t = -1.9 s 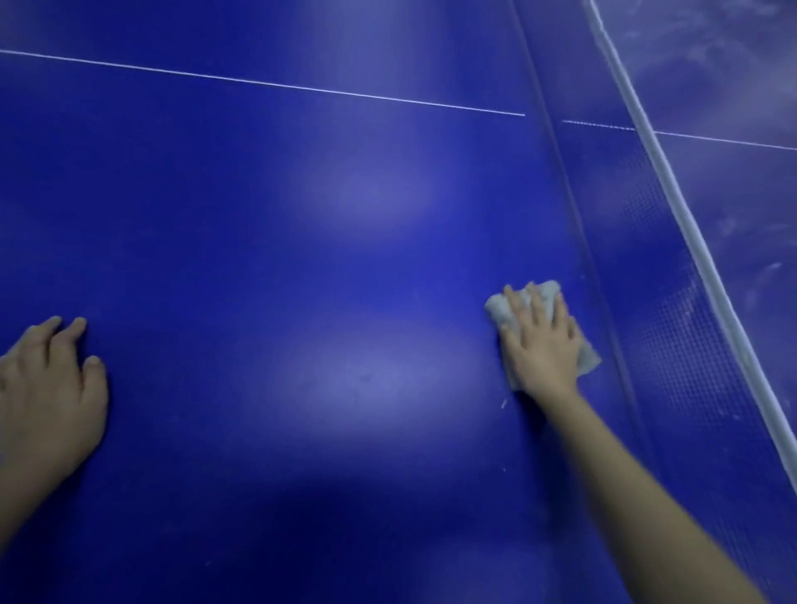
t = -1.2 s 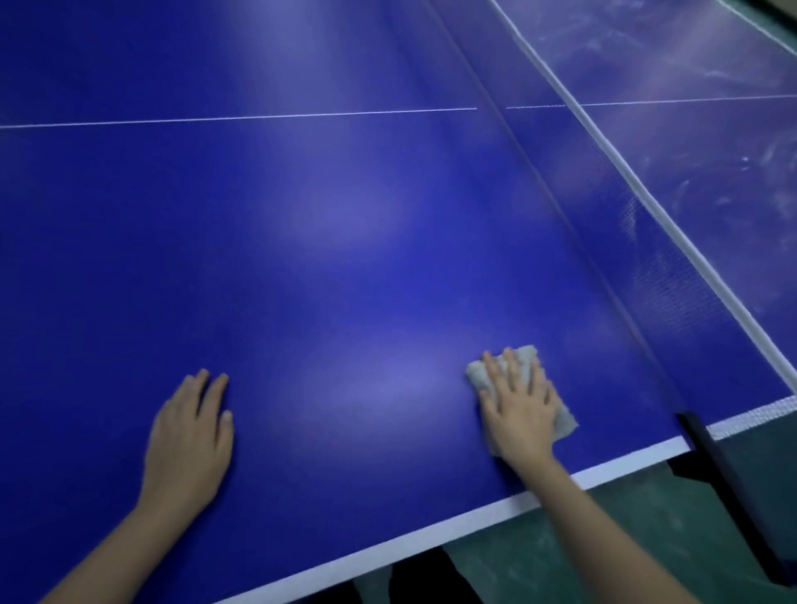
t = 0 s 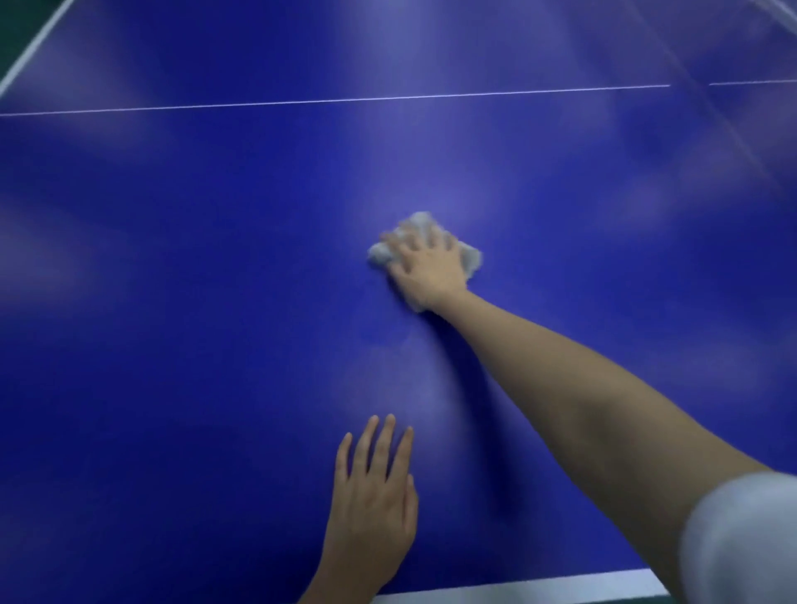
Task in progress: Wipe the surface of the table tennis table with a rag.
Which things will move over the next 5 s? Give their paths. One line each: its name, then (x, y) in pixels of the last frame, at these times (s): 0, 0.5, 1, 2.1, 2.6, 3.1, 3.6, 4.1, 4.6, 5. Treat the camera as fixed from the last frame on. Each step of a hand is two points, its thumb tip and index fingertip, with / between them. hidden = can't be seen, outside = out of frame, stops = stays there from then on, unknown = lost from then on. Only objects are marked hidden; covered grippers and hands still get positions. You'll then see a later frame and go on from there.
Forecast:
light grey rag: (423, 253) (604, 339) (351, 324) (450, 299) (415, 413) (288, 478) (428, 264) (399, 450) (764, 571) outside
left hand: (404, 482)/(401, 442) (405, 483)/(402, 446) (407, 488)/(402, 450) (346, 546)/(354, 506) (197, 546)/(189, 513) (190, 547)/(189, 515) (192, 546)/(185, 512) (199, 541)/(188, 509) (463, 576)/(457, 531) outside
right hand: (388, 267)/(378, 245) (573, 349)/(559, 313) (317, 346)/(305, 312) (413, 305)/(408, 272) (403, 444)/(374, 409) (268, 527)/(225, 503) (405, 265)/(403, 237) (380, 510)/(348, 467) (733, 598)/(723, 529) outside

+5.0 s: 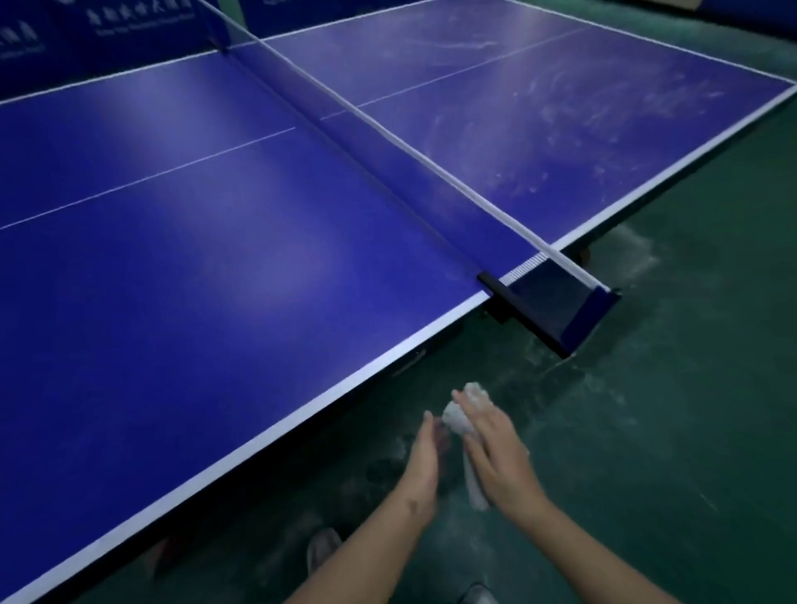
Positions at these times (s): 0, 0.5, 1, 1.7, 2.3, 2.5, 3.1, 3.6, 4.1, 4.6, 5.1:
light grey rag: (477, 436) (566, 479) (402, 387) (209, 337) (132, 390) (165, 274) (129, 435) (463, 395) (741, 557) (743, 354) (594, 207)
left hand: (445, 413)/(474, 419) (515, 452)/(543, 466) (385, 380)/(416, 383) (88, 426)/(81, 409) (46, 472)/(25, 506) (45, 488)/(30, 508) outside/(17, 518) (174, 493)/(184, 466) (554, 430)/(536, 445) (714, 292)/(715, 286) (577, 197)/(557, 185)
right hand: (466, 434)/(453, 397) (564, 450)/(549, 430) (391, 373)/(373, 350) (197, 351)/(184, 335) (123, 404)/(99, 410) (142, 282)/(128, 272) (126, 464)/(98, 453) (464, 389)/(464, 369) (744, 537)/(750, 502) (732, 338)/(724, 306) (580, 206)/(560, 185)

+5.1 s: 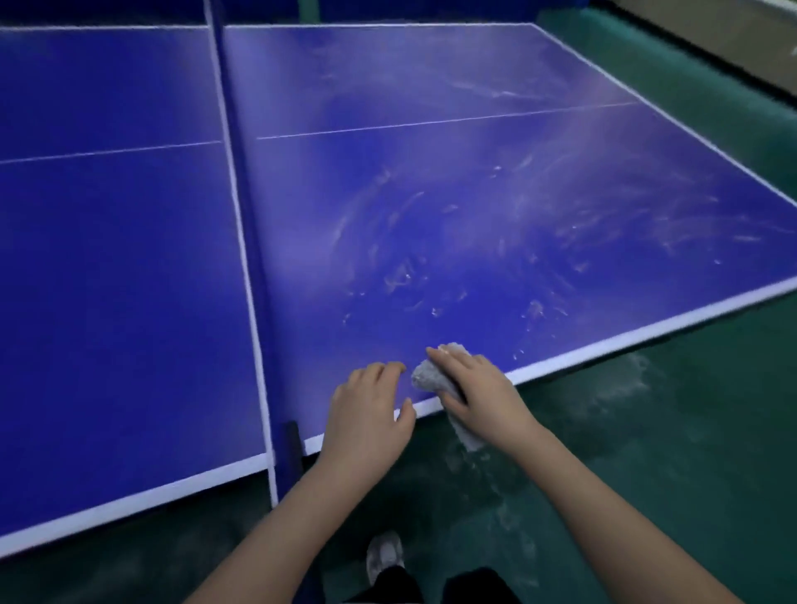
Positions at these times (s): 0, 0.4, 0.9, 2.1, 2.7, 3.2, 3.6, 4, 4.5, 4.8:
light grey rag: (452, 391) (358, 354) (312, 238) (323, 158) (366, 141) (369, 224) (392, 174) (402, 270) (393, 393) (417, 338)
left hand: (404, 388)/(396, 354) (335, 380)/(297, 362) (337, 374)/(309, 377) (313, 248)/(292, 242) (314, 246)/(291, 241) (317, 242)/(292, 239) (312, 250)/(290, 237) stops
right hand: (433, 384)/(422, 342) (338, 375)/(312, 352) (298, 249)/(283, 233) (297, 157)/(293, 146) (348, 138)/(345, 130) (366, 231)/(349, 226) (374, 189)/(363, 180) (398, 289)/(372, 274) (395, 418)/(359, 402) (392, 360)/(376, 343)

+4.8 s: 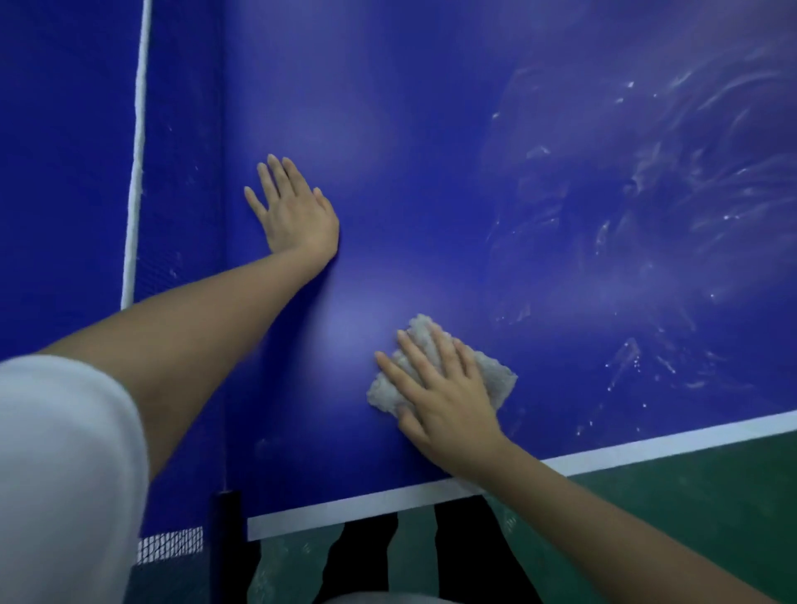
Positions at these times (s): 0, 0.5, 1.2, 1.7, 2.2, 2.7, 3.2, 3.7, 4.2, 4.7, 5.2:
light grey rag: (440, 375) (380, 466) (438, 355) (469, 267) (572, 56) (595, 9) (511, 48) (555, 269) (541, 273) (476, 365) (655, 407)
left hand: (310, 190)/(276, 160) (310, 190)/(276, 160) (313, 190)/(282, 154) (321, 181)/(293, 156) (337, 168)/(300, 148) (338, 166)/(301, 147) (307, 194)/(272, 178) (340, 161)/(304, 142) (373, 284)/(360, 255) (364, 285)/(364, 248) (367, 285)/(362, 246)
right hand: (396, 409)/(379, 366) (394, 503)/(340, 478) (432, 376)/(395, 336) (462, 297)/(421, 269) (536, 47)/(549, 20) outside (499, 57)/(486, 29) (559, 295)/(513, 273) (506, 311)/(479, 275) (428, 395)/(414, 343) (624, 402)/(610, 356)

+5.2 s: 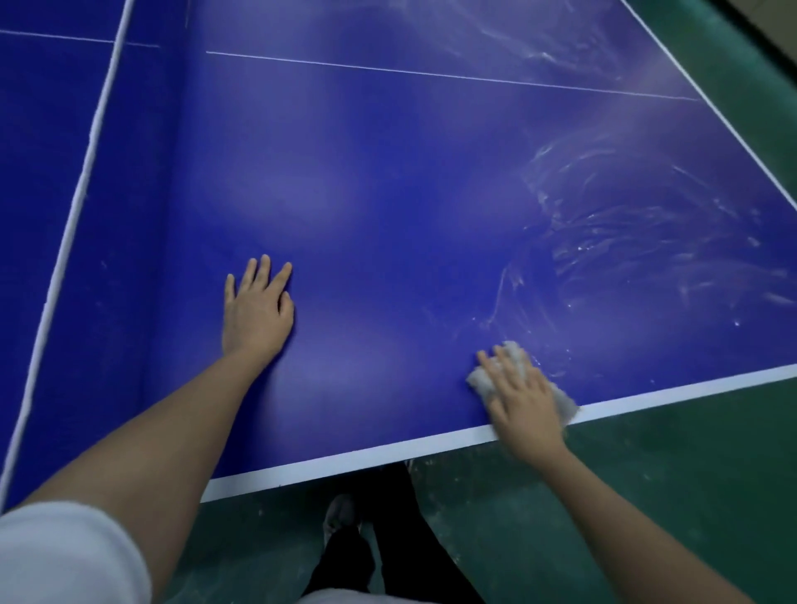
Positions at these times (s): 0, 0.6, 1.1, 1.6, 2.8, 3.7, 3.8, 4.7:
light grey rag: (521, 390) (477, 318) (382, 382) (572, 376) (532, 205) (527, 144) (491, 147) (562, 164)
left hand: (282, 290)/(282, 259) (282, 290)/(281, 259) (281, 295)/(282, 263) (281, 292)/(282, 261) (434, 220)/(422, 196) (457, 183)/(439, 168) stops
right hand: (496, 387)/(488, 351) (461, 311)/(464, 280) (366, 420)/(339, 385) (556, 405)/(520, 373) (516, 206)/(504, 187) (500, 143)/(502, 122) (472, 149)/(464, 128) (543, 163)/(532, 147)

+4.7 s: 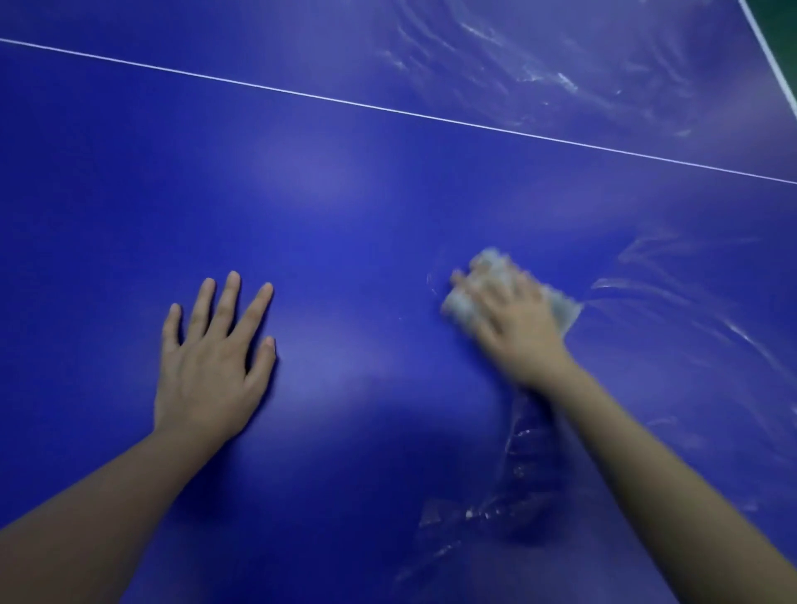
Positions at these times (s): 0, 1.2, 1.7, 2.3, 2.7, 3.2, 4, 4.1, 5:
light grey rag: (508, 305) outside outside outside outside outside outside outside outside
left hand: (267, 338)/(261, 286) (248, 361)/(258, 306) (217, 572)/(219, 502) (217, 575)/(220, 501) (219, 581)/(222, 505) (212, 601)/(221, 506) (214, 583)/(222, 501) (199, 595)/(212, 523) outside
right hand: (475, 297)/(466, 259) outside outside outside outside outside/(506, 562) outside/(572, 582) outside outside

